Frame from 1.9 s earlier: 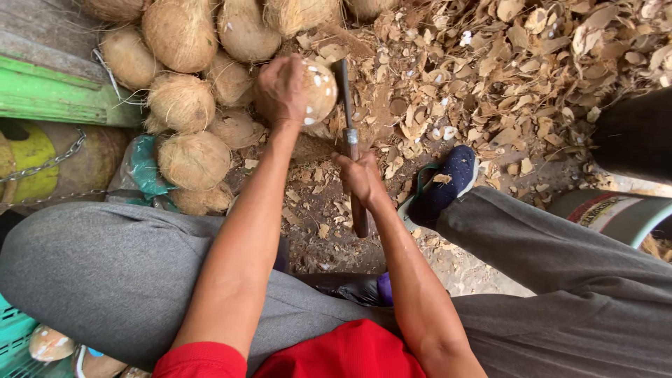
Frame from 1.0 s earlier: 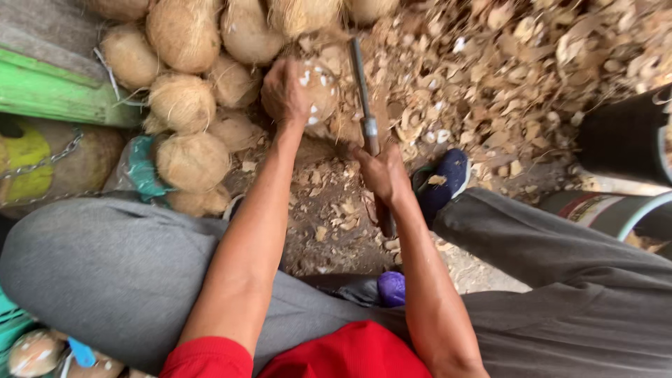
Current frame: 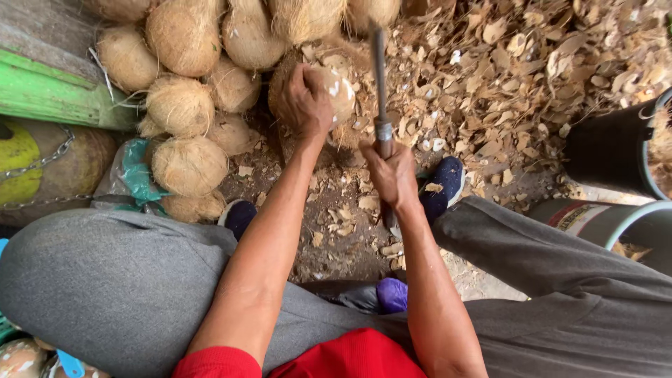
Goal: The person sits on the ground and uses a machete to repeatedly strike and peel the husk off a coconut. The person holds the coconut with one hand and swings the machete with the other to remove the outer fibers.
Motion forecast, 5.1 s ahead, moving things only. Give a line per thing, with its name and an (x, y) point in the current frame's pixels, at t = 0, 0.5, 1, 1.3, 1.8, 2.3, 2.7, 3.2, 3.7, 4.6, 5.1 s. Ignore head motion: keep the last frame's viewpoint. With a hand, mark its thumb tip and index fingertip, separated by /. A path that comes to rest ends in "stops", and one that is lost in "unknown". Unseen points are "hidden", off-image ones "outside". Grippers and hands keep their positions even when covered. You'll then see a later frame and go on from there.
peeled coconut with white patches: (326, 99) (331, 97) (319, 97) (301, 108) (311, 102) (309, 101) (312, 100) (314, 103) (305, 105) (305, 102) (305, 109)
machete with wooden handle: (383, 131) (364, 144) (382, 138) (381, 129) (360, 145) (350, 142) (353, 139) (355, 142) (353, 149) (354, 138) (347, 146)
left hand: (314, 73)/(318, 86) (319, 71)/(320, 88) (347, 107)/(317, 71) (320, 91)/(299, 83) (290, 61)/(298, 87) (297, 57)/(302, 88) (299, 63)/(301, 92) (303, 72)/(303, 93) (284, 69)/(294, 92) stops
right hand: (369, 153)/(377, 170) (365, 157)/(367, 171) (364, 156)/(370, 160) (365, 146)/(370, 152) (345, 153)/(355, 167) (342, 151)/(350, 171) (348, 151)/(354, 168) (343, 153)/(353, 174) (339, 161)/(343, 167) (339, 147)/(348, 165) (332, 158)/(337, 172)

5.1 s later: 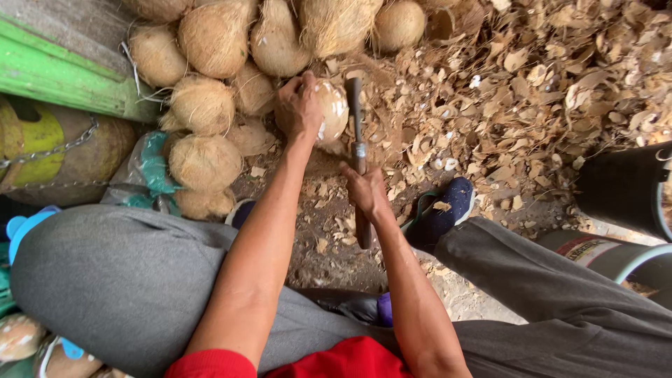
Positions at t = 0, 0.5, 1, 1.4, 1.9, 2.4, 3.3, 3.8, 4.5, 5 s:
peeled coconut with white patches: (320, 111) (315, 109) (325, 109) (325, 112) (323, 106) (323, 105) (329, 106) (331, 113) (333, 116) (336, 116)
machete with wooden handle: (359, 152) (354, 155) (382, 151) (361, 156) (385, 145) (379, 144) (382, 147) (380, 153) (372, 156) (372, 163)
left hand: (308, 72)/(312, 91) (298, 72)/(311, 88) (320, 78)/(319, 97) (322, 66)/(321, 96) (328, 80)/(314, 71) (321, 69)/(315, 84) (328, 80)/(327, 92) (338, 82)/(315, 71) (331, 79)/(328, 96) (339, 75)/(335, 95)
right hand: (343, 163)/(347, 176) (338, 169)/(346, 172) (362, 160)/(370, 180) (358, 164)/(363, 182) (364, 156)/(369, 175) (356, 150)/(361, 169) (360, 161)/(365, 180) (360, 163)/(363, 174) (361, 167)/(367, 184) (357, 169)/(358, 184)

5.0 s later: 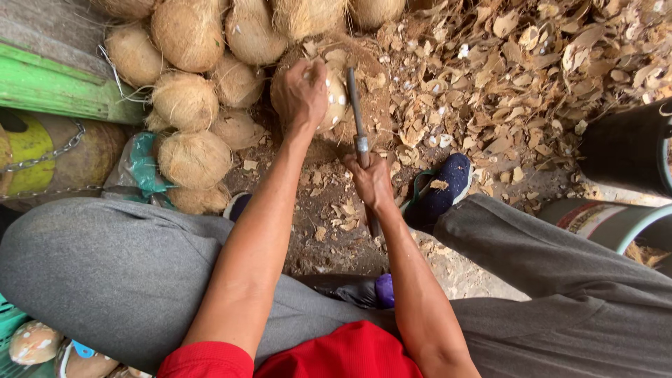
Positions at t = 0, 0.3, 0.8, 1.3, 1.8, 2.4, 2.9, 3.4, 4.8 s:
peeled coconut with white patches: (319, 100) (310, 103) (293, 106) (302, 102) (292, 112) (303, 112) (303, 113) (304, 109) (298, 115)
machete with wooden handle: (361, 145) (390, 128) (357, 140) (366, 149) (383, 124) (357, 138) (371, 135) (355, 151) (368, 128)
left hand: (317, 56)/(316, 78) (309, 78)/(305, 76) (270, 70)/(277, 95) (280, 65)/(282, 83) (277, 91)/(277, 85) (279, 81)/(294, 88) (281, 79)/(284, 97) (292, 72)/(295, 85) (307, 89)/(287, 73)
right hand: (346, 153)/(349, 168) (366, 141)/(372, 153) (342, 154)/(354, 168) (352, 153)/(355, 171) (364, 137)/(375, 160) (346, 154)/(361, 170) (356, 153)/(360, 170) (344, 168)/(348, 178) (354, 147)/(357, 160)

